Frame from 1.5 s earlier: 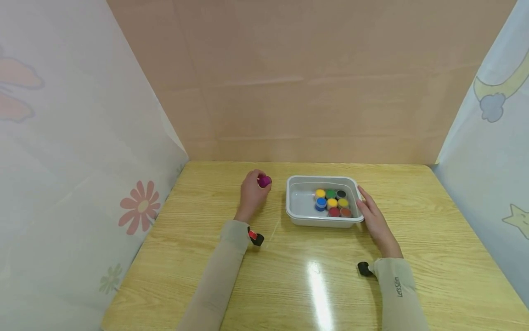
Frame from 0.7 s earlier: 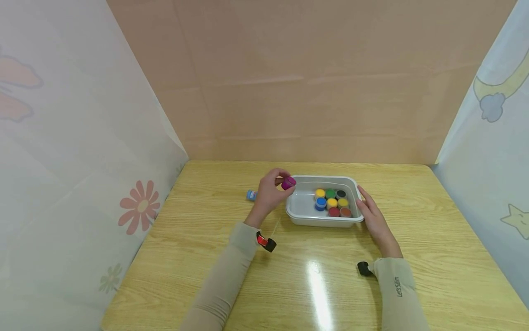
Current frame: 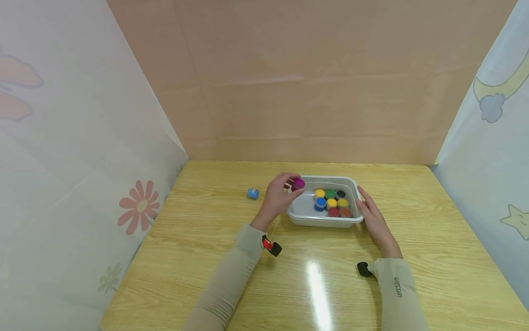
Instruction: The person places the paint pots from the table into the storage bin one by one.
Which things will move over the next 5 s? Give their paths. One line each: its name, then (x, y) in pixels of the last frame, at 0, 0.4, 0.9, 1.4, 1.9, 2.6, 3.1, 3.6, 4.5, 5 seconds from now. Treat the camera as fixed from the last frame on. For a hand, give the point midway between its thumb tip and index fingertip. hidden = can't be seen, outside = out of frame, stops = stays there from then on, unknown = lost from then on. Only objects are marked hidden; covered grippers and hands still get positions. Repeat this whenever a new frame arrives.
purple paint pot: (298, 185) (303, 188) (311, 194) (319, 203) (320, 205) (317, 207) (318, 209) (323, 210) stops
left hand: (307, 184) (312, 187) (321, 195) (328, 206) (328, 209) (325, 211) (327, 212) (329, 213) (329, 202) (300, 194)

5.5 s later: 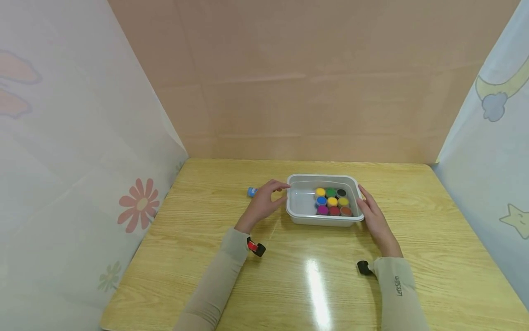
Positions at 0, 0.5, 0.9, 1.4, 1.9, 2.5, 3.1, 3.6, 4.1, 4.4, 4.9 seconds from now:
light blue paint pot: (252, 191) (252, 191) (252, 191) (253, 193) (257, 193) (267, 187) (281, 185) (296, 185) (304, 185) (307, 185) (309, 191)
left hand: (292, 194) (270, 189) (255, 191) (256, 194) (260, 194) (271, 186) (286, 184) (302, 184) (312, 186) (314, 186) (317, 191)

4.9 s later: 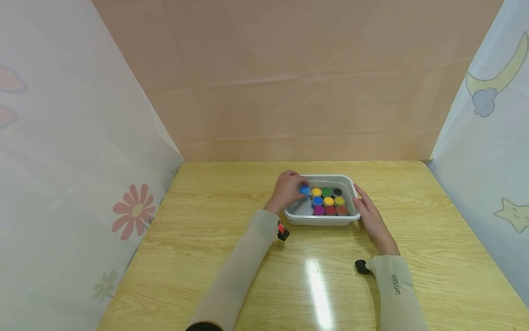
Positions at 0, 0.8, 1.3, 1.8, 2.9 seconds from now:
left hand: (313, 192) (314, 193) (314, 192) (310, 185) (293, 192)

